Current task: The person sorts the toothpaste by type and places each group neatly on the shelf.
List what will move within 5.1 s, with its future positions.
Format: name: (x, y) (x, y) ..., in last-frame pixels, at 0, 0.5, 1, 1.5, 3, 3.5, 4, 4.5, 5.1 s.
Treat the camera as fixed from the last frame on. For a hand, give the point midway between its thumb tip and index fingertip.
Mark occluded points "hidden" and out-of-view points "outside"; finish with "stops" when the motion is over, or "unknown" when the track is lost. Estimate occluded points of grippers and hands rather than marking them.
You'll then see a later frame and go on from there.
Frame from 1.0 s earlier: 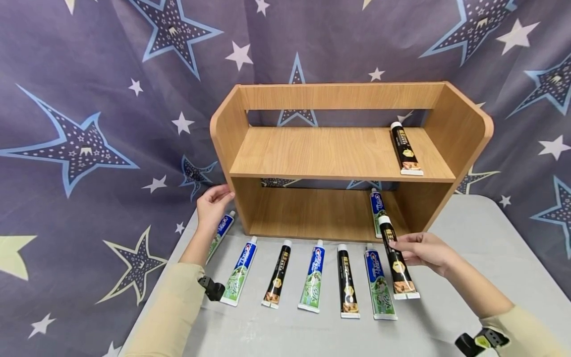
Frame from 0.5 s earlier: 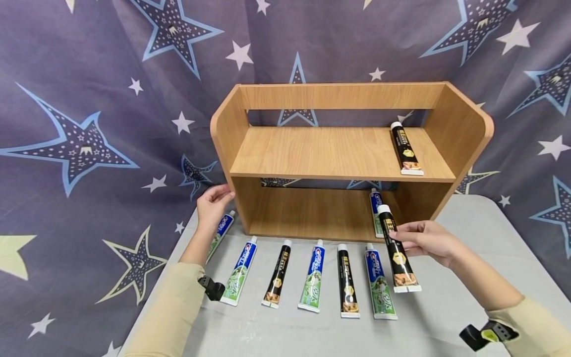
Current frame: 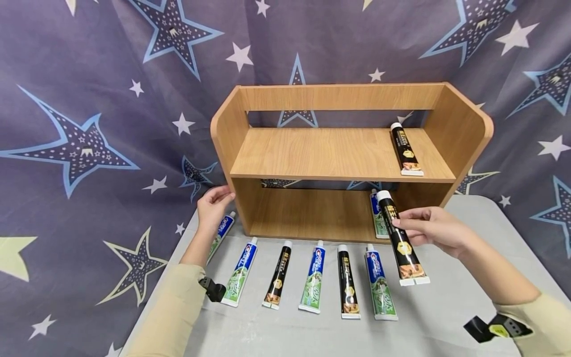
black toothpaste tube: (400, 241) (403, 230) (402, 207) (393, 182) (370, 148) stops
right hand: (389, 221) (392, 209) (390, 189) (384, 165) (372, 138) (369, 142) (369, 142) (372, 143) (388, 174)

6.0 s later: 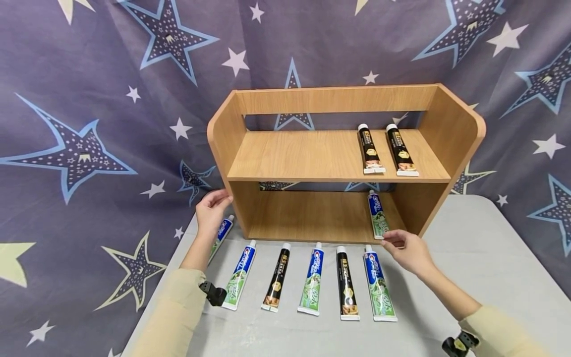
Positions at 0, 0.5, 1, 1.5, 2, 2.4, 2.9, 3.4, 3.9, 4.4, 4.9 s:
blue and green toothpaste tube: (378, 285) (378, 285) (378, 285) (377, 285) (374, 285) (372, 285) (371, 286) (371, 284) (370, 275) (367, 262) (362, 251)
right hand: (377, 240) (373, 265) (372, 273) (372, 275) (369, 276) (367, 276) (364, 276) (362, 276) (360, 268) (356, 257) (352, 247)

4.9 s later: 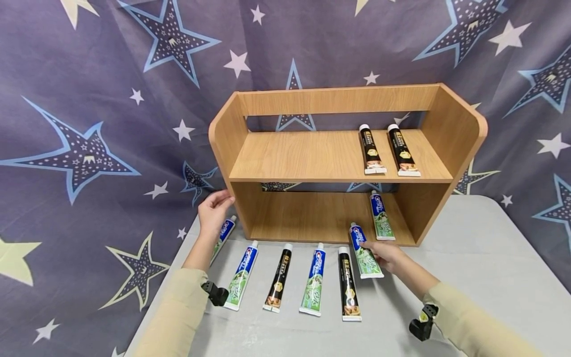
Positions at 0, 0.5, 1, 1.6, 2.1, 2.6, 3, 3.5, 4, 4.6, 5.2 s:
blue and green toothpaste tube: (364, 252) (363, 234) (361, 222) (359, 216) (360, 213) (362, 214) stops
right hand: (354, 247) (354, 230) (351, 223) (355, 217) (357, 217) (358, 221) (358, 218) (361, 228) (353, 251) (343, 271) (339, 270)

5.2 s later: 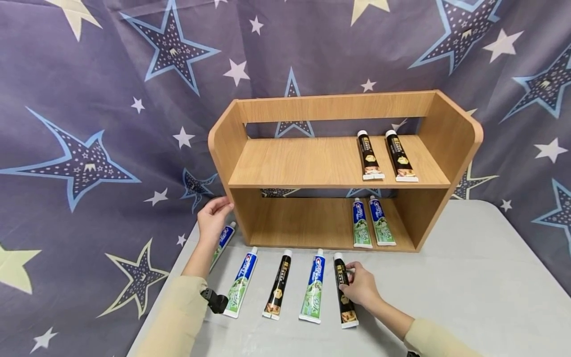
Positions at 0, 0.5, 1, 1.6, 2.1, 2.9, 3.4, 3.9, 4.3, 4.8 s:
black toothpaste tube: (344, 292) (341, 291) (340, 293) (338, 280) (339, 272) (342, 263) (344, 243) (341, 212) (340, 179) (338, 158)
right hand: (338, 276) (335, 282) (330, 283) (328, 269) (327, 260) (330, 249) (334, 228) (329, 199) (333, 170) (335, 152)

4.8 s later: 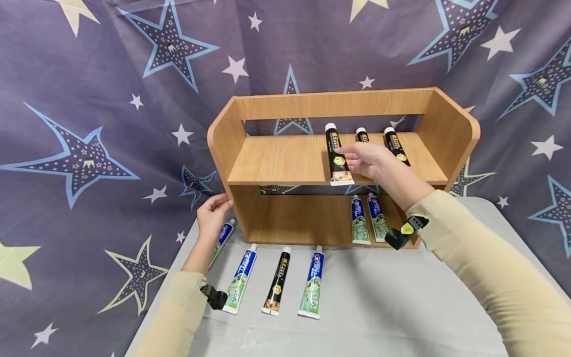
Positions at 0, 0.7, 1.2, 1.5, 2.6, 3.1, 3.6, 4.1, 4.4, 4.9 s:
left hand: (227, 197) (227, 198) (226, 198) (227, 198) (226, 199) (221, 208) (239, 230) (262, 242) (277, 250) (295, 261)
right hand: (334, 150) (332, 148) (332, 148) (334, 148) (353, 166) (389, 187) (412, 203) (430, 214) (431, 213) (431, 208)

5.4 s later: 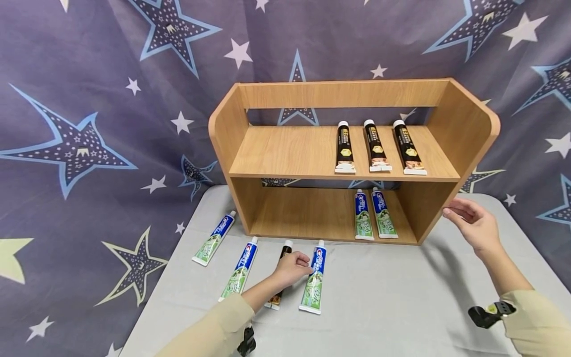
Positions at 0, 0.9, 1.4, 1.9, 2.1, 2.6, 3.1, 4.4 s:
blue and green toothpaste tube: (315, 279) (317, 280) (318, 279) (320, 280) (321, 280) (332, 284) (336, 274) (334, 246)
left hand: (305, 265) (310, 270) (313, 272) (314, 273) (314, 274) (327, 276) (331, 266) (328, 241)

